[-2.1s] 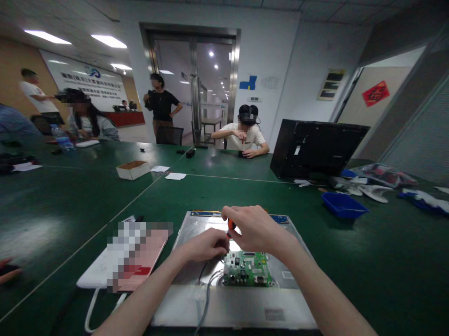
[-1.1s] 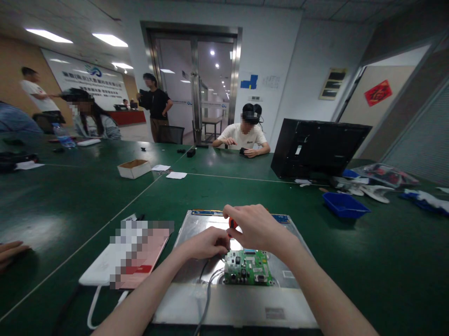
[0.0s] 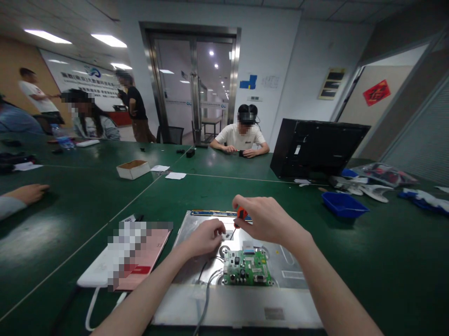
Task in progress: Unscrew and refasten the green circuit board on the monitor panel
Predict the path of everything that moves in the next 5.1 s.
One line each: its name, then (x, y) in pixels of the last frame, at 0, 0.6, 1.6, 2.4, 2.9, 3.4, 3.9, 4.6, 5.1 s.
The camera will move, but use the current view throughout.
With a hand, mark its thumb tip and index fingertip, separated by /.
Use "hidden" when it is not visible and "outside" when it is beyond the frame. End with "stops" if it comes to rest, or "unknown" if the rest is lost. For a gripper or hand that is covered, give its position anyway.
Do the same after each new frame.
orange and black screwdriver: (240, 218) (242, 217) (241, 218) (242, 217) (247, 216) (246, 230) (241, 234) stops
left hand: (218, 237)/(224, 236) (218, 234)/(222, 237) (218, 234)/(220, 236) (218, 232)/(220, 234) (225, 232)/(225, 234) (227, 269)/(227, 269) (227, 286)/(230, 285) (229, 285)/(231, 286) (232, 288)/(230, 286)
right hand: (239, 221)/(237, 212) (241, 218)/(240, 211) (239, 221)/(238, 212) (241, 220)/(240, 213) (245, 219)/(244, 210) (245, 237)/(240, 224) (241, 242)/(236, 232) stops

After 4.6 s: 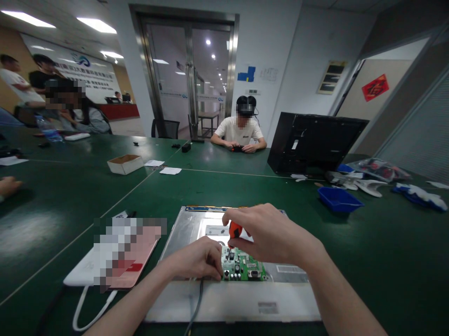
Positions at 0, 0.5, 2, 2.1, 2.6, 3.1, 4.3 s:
orange and black screwdriver: (234, 233) (235, 234) (237, 232) (236, 232) (233, 240) (223, 250) (224, 252)
right hand: (233, 241)/(228, 231) (234, 241)/(229, 230) (235, 240)/(232, 230) (235, 240)/(231, 230) (233, 245)/(228, 237) (226, 259)/(218, 250) (227, 260)/(226, 254)

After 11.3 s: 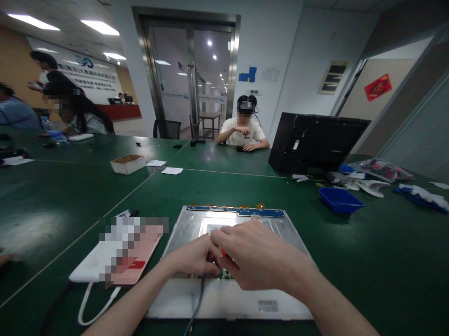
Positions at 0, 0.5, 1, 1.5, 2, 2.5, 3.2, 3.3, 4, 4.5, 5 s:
right hand: (224, 261)/(223, 255) (225, 260)/(224, 253) (228, 260)/(226, 254) (228, 258)/(226, 250) (229, 264)/(226, 254) (231, 263)/(227, 254) (228, 259)/(226, 251) (227, 256)/(228, 249) (228, 257)/(227, 247) (227, 252)/(226, 245) (227, 250)/(225, 245)

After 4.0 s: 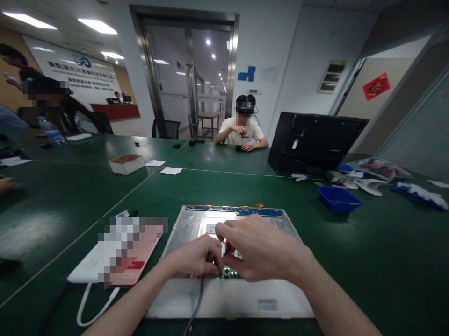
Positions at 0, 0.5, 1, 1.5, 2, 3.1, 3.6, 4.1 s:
right hand: (227, 257)/(227, 246) (226, 251)/(225, 245) (226, 250)/(224, 245) (227, 254)/(224, 249) (229, 259)/(224, 252) (227, 266)/(223, 255) (226, 265)/(221, 252) (225, 258)/(221, 249)

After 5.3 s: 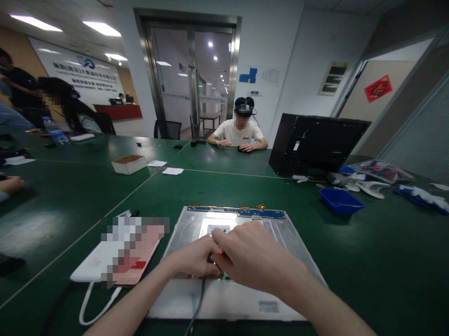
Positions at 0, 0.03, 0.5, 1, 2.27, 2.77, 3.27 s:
right hand: (218, 253)/(223, 249) (220, 253)/(223, 250) (229, 264)/(225, 258) (222, 258)/(223, 253) (227, 259)/(222, 252) (223, 254)/(222, 252) (220, 254)/(222, 247)

